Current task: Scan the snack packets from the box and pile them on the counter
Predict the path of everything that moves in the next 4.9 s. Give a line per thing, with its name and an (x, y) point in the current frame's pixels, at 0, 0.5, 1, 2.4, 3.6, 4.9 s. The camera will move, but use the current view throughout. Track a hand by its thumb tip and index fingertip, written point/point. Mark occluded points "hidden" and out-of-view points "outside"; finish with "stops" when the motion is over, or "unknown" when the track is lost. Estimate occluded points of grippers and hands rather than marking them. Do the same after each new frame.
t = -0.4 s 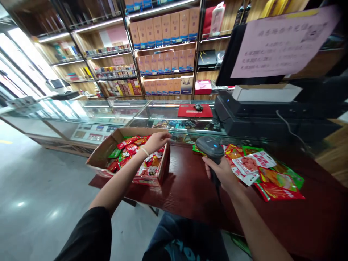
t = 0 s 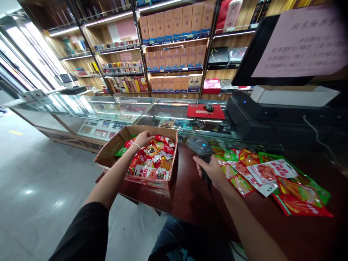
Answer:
barcode scanner: (200, 149) (197, 149) (205, 152) (324, 196) (209, 154) (201, 152)
orange and red snack packet: hidden (146, 141) (158, 134) (245, 158) (239, 160) (239, 160)
left hand: (156, 138)/(152, 138) (155, 145)/(152, 144) (158, 141)/(156, 140) (237, 161)/(241, 158) (162, 144)/(162, 142) (148, 139)/(147, 137)
right hand: (193, 157)/(199, 160) (191, 157)/(197, 160) (199, 159)/(204, 164) (308, 199)/(306, 209) (202, 163)/(209, 169) (195, 161)/(202, 167)

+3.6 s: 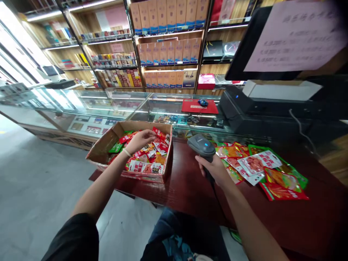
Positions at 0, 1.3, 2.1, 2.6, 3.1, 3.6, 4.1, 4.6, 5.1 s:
barcode scanner: (202, 147) (194, 145) (256, 162) (253, 180) (247, 185) (288, 183) (285, 175) (223, 149) (200, 142)
white snack packet with red lettering: hidden (146, 136) (209, 150) (206, 142) (213, 142) (234, 152) (237, 153) stops
left hand: (156, 138)/(156, 136) (142, 134)/(141, 132) (201, 159)/(207, 159) (202, 153)/(206, 153) (207, 152)/(210, 153) (229, 157)/(236, 157) (236, 162)/(241, 155) (170, 132)/(172, 127) (156, 134)/(160, 133)
right hand: (195, 156)/(202, 161) (188, 154)/(195, 160) (245, 168)/(248, 180) (247, 189)/(246, 183) (242, 196)/(242, 188) (276, 187)/(279, 197) (272, 181)/(273, 191) (215, 157)/(218, 165) (194, 150)/(199, 156)

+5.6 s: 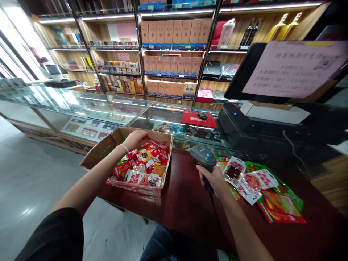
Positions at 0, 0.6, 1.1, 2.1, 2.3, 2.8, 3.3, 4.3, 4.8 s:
barcode scanner: (204, 157) (213, 166) (231, 174) (290, 196) (280, 190) (219, 162) (179, 154) (186, 164) (201, 169)
red snack packet: (148, 141) (163, 142) (183, 147) (222, 165) (227, 166) stops
small yellow and white snack packet: hidden hidden hidden hidden hidden hidden (146, 154) (153, 148) (173, 150)
left hand: (148, 140)/(147, 140) (159, 141)/(156, 139) (183, 146)/(179, 144) (230, 175)/(231, 169) (227, 170)/(230, 164) (175, 153)/(177, 146) (145, 154)/(146, 151) (153, 149)/(152, 151) (174, 150)/(173, 152)
right hand: (197, 165)/(201, 173) (205, 174)/(211, 179) (224, 182)/(227, 186) (279, 200)/(277, 207) (269, 194)/(264, 196) (210, 171)/(209, 171) (174, 164)/(177, 166) (182, 175)/(184, 168) (197, 181)/(198, 174)

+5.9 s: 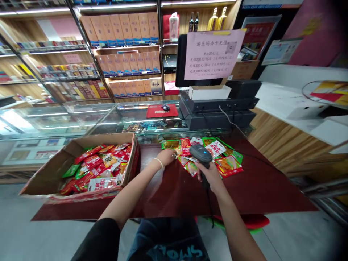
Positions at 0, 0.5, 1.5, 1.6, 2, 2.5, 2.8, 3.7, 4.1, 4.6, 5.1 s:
barcode scanner: (201, 155) (170, 152) (134, 151) (137, 149) (151, 138) (157, 135) (154, 140) (193, 125) (204, 123) (165, 131) (116, 151)
small white snack packet: hidden hidden (121, 178) (120, 165) (121, 140) (129, 140) (127, 135) (164, 146) (176, 149) stops
left hand: (174, 157)/(177, 154) (127, 154)/(130, 150) (119, 174)/(119, 175) (118, 164)/(117, 166) (119, 136)/(118, 136) (128, 132)/(132, 131) (118, 127)/(126, 123) (166, 134)/(169, 138) (181, 137)/(179, 137) (116, 143)/(118, 140) (98, 163)/(96, 155)
right hand: (195, 162)/(199, 167) (164, 161)/(171, 167) (129, 161)/(138, 160) (132, 158)/(140, 159) (147, 146)/(150, 148) (152, 144)/(158, 148) (149, 149)/(155, 151) (187, 132)/(190, 135) (196, 130)/(199, 133) (159, 140)/(164, 142) (110, 160)/(119, 163)

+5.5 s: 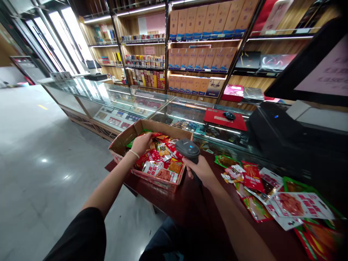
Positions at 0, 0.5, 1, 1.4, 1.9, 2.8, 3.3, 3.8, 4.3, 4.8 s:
barcode scanner: (188, 151) (217, 160) (259, 184) (335, 226) outside (221, 159) (182, 153) (191, 155) (223, 163) (262, 188)
long red snack packet: (154, 138) (178, 141) (211, 152) (250, 172) (285, 204) (281, 194) stops
red snack packet: hidden hidden hidden hidden hidden hidden (152, 152) (153, 142) (181, 146) (216, 150)
left hand: (152, 139)/(154, 136) (171, 138)/(170, 138) (207, 148)/(205, 146) (253, 169)/(248, 165) (293, 218)/(297, 205) (176, 144)/(178, 138) (147, 160)/(150, 153) (154, 139)/(153, 140) (178, 132)/(187, 141) (221, 146)/(215, 143)
right hand: (181, 159)/(187, 163) (209, 168)/(213, 174) (251, 193)/(254, 197) (319, 229)/(314, 230) outside (214, 169)/(215, 172) (176, 163)/(181, 164) (185, 164)/(190, 167) (214, 172)/(215, 174) (251, 194)/(255, 203)

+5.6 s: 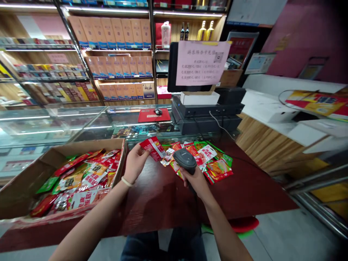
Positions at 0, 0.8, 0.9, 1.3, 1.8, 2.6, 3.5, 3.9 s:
barcode scanner: (185, 161) (209, 161) (204, 160) (161, 156) (114, 164) (119, 163) (161, 155) (174, 160)
red snack packet: (153, 149) (182, 152) stops
white snack packet with red lettering: (87, 199) (87, 199) (87, 199) (87, 199) (87, 199) (86, 169) (123, 156) (148, 154)
left hand: (151, 149)/(150, 145) (178, 152)/(181, 148) (175, 149)/(178, 146) (122, 156)/(123, 152) (90, 181)/(91, 180) (84, 173)/(84, 177) (129, 157)/(131, 154) (149, 160)/(148, 161)
right hand: (179, 168)/(182, 167) (202, 167)/(205, 171) (197, 166)/(200, 171) (154, 165)/(161, 172) (107, 176)/(118, 175) (113, 174)/(123, 175) (154, 165)/(159, 164) (169, 169)/(172, 165)

